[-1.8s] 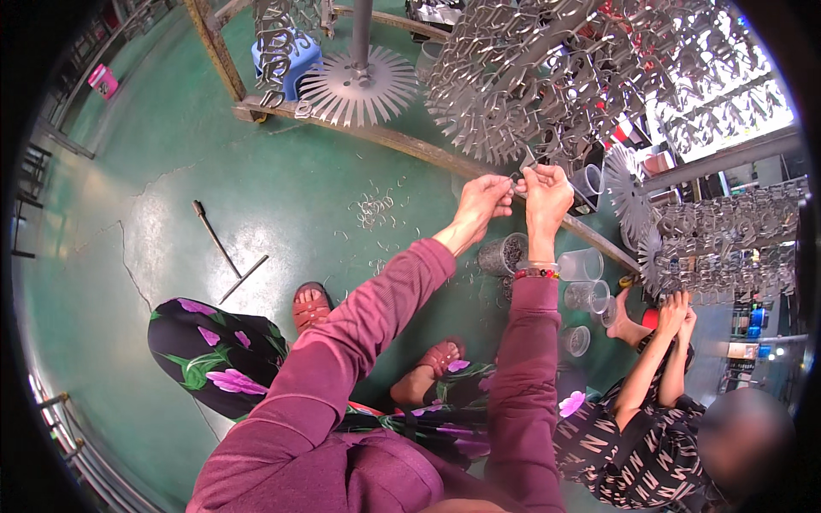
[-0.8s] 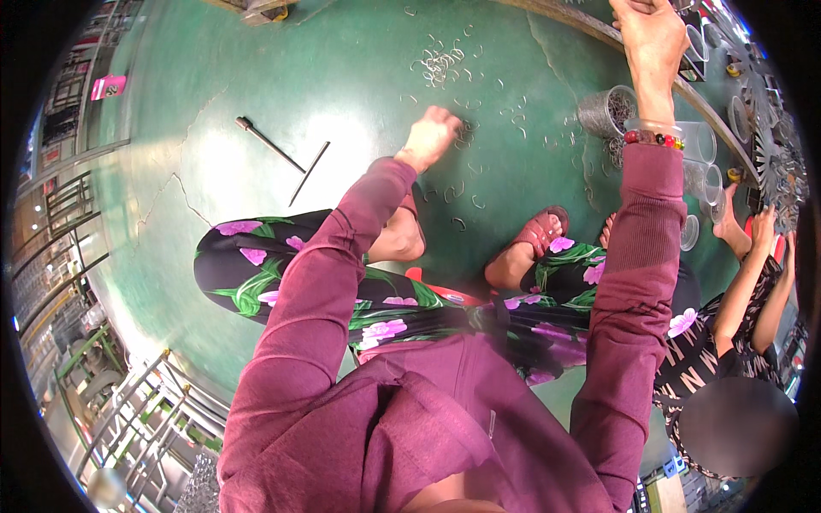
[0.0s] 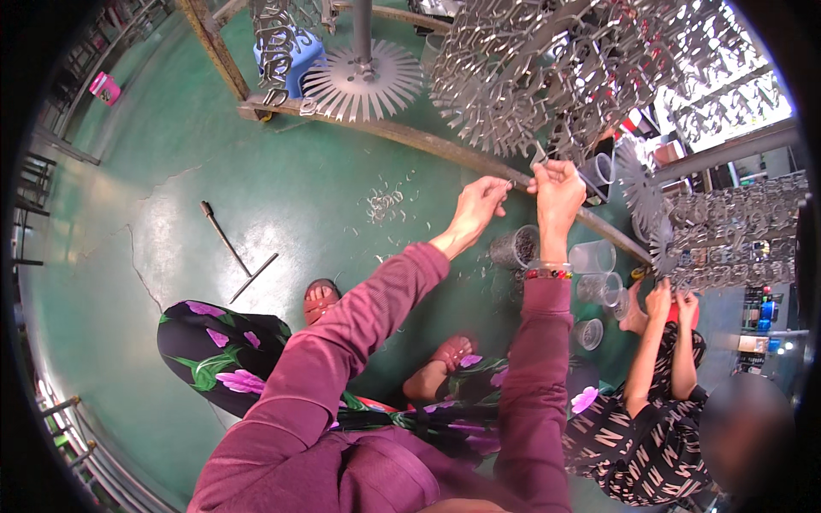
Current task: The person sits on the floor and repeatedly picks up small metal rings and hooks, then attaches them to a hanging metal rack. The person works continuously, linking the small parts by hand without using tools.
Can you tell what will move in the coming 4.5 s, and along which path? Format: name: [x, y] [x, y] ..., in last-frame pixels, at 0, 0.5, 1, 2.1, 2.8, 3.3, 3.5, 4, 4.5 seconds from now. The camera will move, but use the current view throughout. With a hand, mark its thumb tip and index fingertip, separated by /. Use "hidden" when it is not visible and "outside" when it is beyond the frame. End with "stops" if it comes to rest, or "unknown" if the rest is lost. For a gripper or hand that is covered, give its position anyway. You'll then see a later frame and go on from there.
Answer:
hanging rack loaded with metal brackets: [520, 71] [520, 71] [520, 71] [537, 43] [532, 44] [521, 46] [527, 30] [548, 1] [526, 44]
chain of linked metal brackets: [564, 109] [564, 104] [559, 105] [566, 68] [561, 66] [541, 61] [542, 52] [538, 19] [538, 19]
small metal hook: [512, 185] [525, 184] [521, 195] [503, 160] [500, 169] [493, 171] [493, 170] hidden hidden
left hand: [503, 192]/[506, 193] [522, 175]/[527, 175] [519, 193]/[523, 196] [486, 146]/[492, 153] [483, 155]/[489, 160] [474, 156]/[482, 162] [472, 157]/[478, 158] [468, 158]/[468, 131] [454, 142]/[462, 123]
right hand: [537, 165]/[544, 165] [536, 177]/[541, 177] [528, 187]/[531, 185] [519, 152]/[527, 156] [512, 163]/[522, 158] [508, 160]/[511, 162] [507, 158]/[507, 160] [503, 192]/[503, 181] [559, 192]/[578, 193]

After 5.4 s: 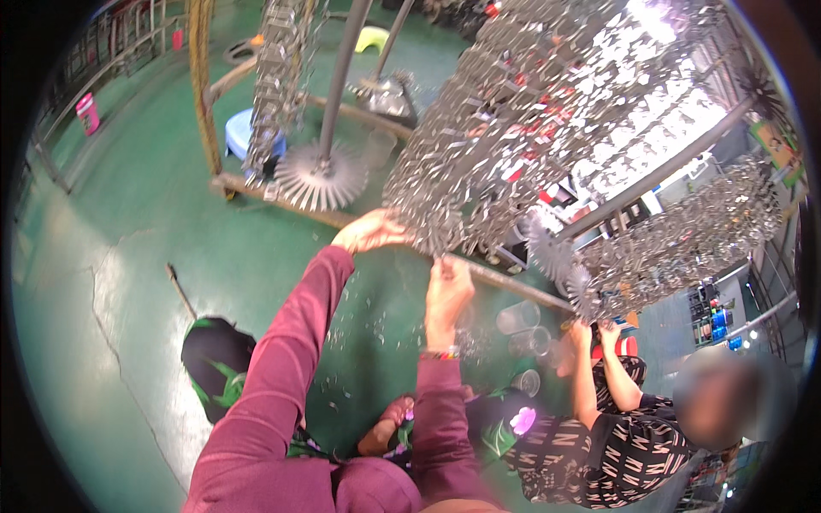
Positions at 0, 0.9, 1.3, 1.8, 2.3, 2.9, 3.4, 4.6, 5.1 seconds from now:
hanging rack loaded with metal brackets: [494, 122] [529, 78] [524, 69] [631, 90] stops
chain of linked metal brackets: [513, 154] [576, 139] [608, 151] [562, 91] [603, 102] [594, 107] [591, 113] [519, 152] [526, 143]
small metal hook: hidden hidden hidden hidden hidden [657, 28] [655, 31] [294, 126] [348, 195]
left hand: [398, 229]/[404, 210] [398, 229]/[409, 215] [393, 225]/[396, 219] [647, 74]/[601, 60] [654, 31]/[634, 11] [659, 28]/[638, 13] [659, 29]/[642, 10] [291, 128]/[281, 148] [346, 193]/[334, 208]
right hand: [438, 263]/[443, 264] [419, 316]/[426, 317] [431, 333]/[440, 332] [405, 281]/[413, 273] [397, 279]/[405, 274] [400, 271]/[406, 267] [412, 270]/[418, 267] [452, 231]/[455, 232] [441, 230]/[446, 233]

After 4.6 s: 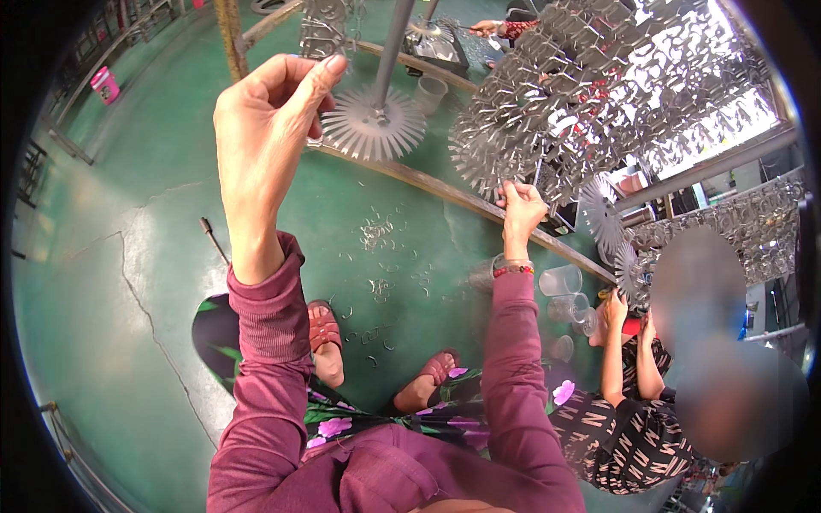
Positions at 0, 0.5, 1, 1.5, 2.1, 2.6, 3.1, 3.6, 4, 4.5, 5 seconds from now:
chain of linked metal brackets: [584, 109] [575, 100] [566, 101] [563, 107] [557, 111] [554, 107] [532, 153] hidden hidden hidden hidden
small metal hook: [344, 62] [401, 139] [381, 160] [374, 177] [372, 249] [369, 250] [359, 246] hidden hidden hidden hidden
left hand: [342, 63]/[328, 87] [400, 138]/[386, 153] [381, 161]/[374, 163] [371, 177]/[364, 178] [370, 248]/[369, 249] [367, 250]/[366, 250] [358, 250]/[357, 245] [380, 298]/[380, 293] [367, 286]/[368, 281] [377, 345]/[369, 332] [374, 344]/[375, 341]
right hand: [505, 183]/[508, 184] [493, 181]/[498, 184] [495, 181]/[500, 184] [501, 184]/[507, 188] [506, 181]/[511, 183] [502, 185]/[508, 188] [517, 173]/[524, 174] [524, 171]/[526, 174] [520, 171]/[524, 174] [521, 175]/[526, 176] [516, 182]/[520, 186]

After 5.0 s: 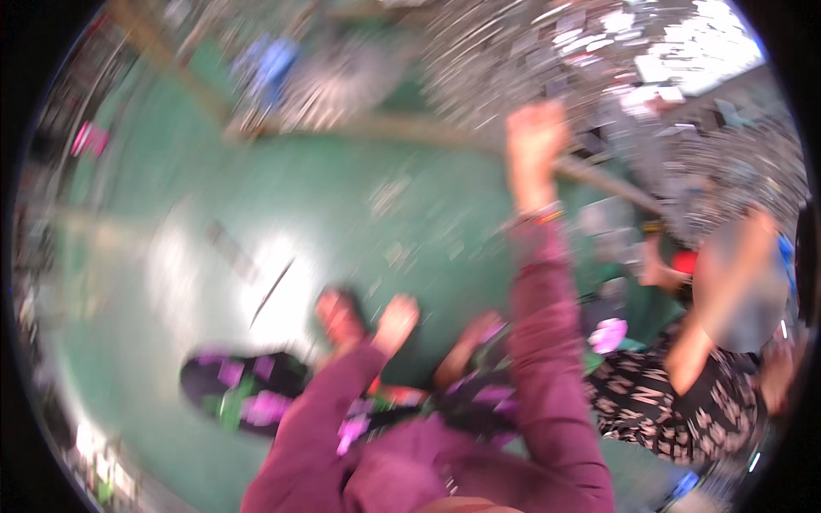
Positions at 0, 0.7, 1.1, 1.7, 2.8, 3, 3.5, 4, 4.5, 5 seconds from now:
chain of linked metal brackets: hidden outside outside [541, 36] [570, 56] [572, 56] [588, 55] [588, 37] [570, 26] [572, 61]
small metal hook: [407, 295] [407, 284] [425, 217] [502, 144] [513, 149] [512, 149] [518, 151] [516, 140] [493, 128] hidden
left hand: [407, 316]/[408, 312] [403, 289]/[402, 282] [423, 219]/[419, 221] [494, 137]/[494, 138] [505, 145]/[507, 145] [505, 150]/[508, 152] [514, 157]/[512, 161] [478, 143]/[482, 140] [464, 122]/[468, 123] [475, 142]/[482, 149]
right hand: [520, 108]/[527, 112] [498, 109]/[507, 111] [494, 109]/[505, 108] [511, 122]/[516, 118] [522, 139]/[522, 138] [518, 141]/[517, 141] [529, 143]/[528, 143] [517, 127]/[525, 133] [505, 116]/[515, 115] [509, 130]/[517, 126]

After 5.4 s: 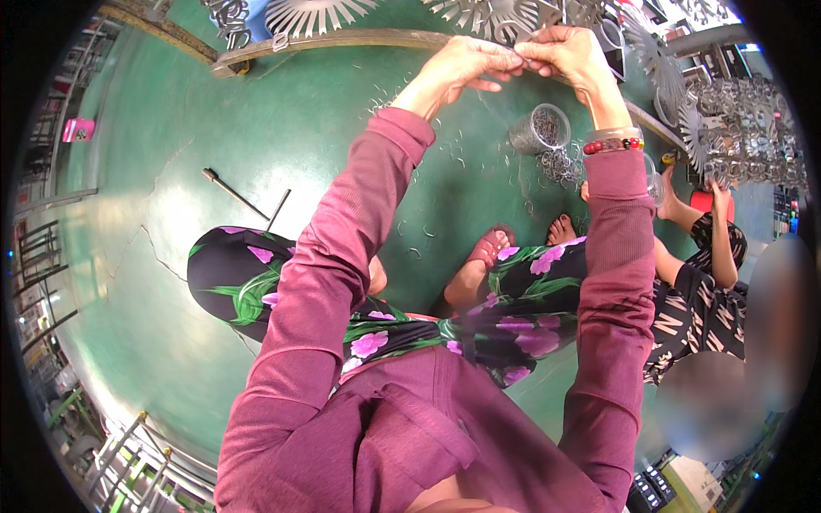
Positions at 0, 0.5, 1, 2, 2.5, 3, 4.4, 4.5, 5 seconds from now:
chain of linked metal brackets: [564, 13] [530, 32] [562, 14] outside outside outside hidden hidden hidden
left hand: [516, 61]/[519, 62] [489, 139]/[487, 138] [447, 219]/[442, 215] [407, 220]/[406, 221] [401, 223]/[399, 223] [380, 203]/[380, 202] [377, 137]/[378, 133] [376, 136]/[375, 134] [445, 112]/[459, 111]
right hand: [522, 48]/[527, 47] [539, 50]/[548, 41] [546, 53]/[550, 46] [557, 166]/[553, 150] [535, 165]/[532, 148] [534, 176]/[534, 162] [538, 175]/[540, 166] [547, 173]/[548, 164] [548, 184]/[547, 177]

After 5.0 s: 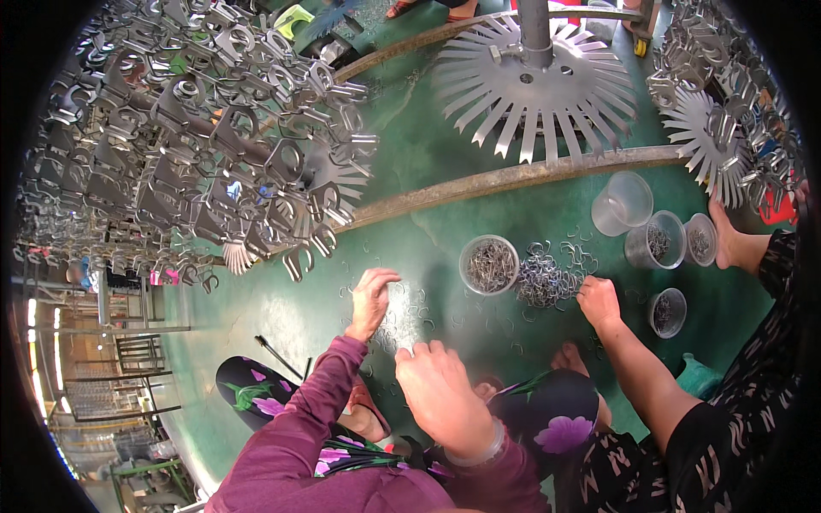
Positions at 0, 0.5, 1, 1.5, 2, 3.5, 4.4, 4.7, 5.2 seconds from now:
left hand: [385, 284]/[396, 279] [421, 136]/[417, 129] [409, 148]/[402, 141] [392, 154]/[388, 146] [379, 158]/[378, 145] [431, 268]/[432, 252] [484, 276]/[486, 274] [531, 294]/[557, 270] [552, 257]/[548, 256]
right hand: [414, 376]/[413, 368] [422, 376]/[418, 365] [420, 372]/[415, 365] [415, 372]/[411, 366] [409, 374]/[406, 363] [407, 387]/[406, 375] [423, 389]/[428, 380] [433, 384]/[435, 370] [434, 371]/[437, 356]

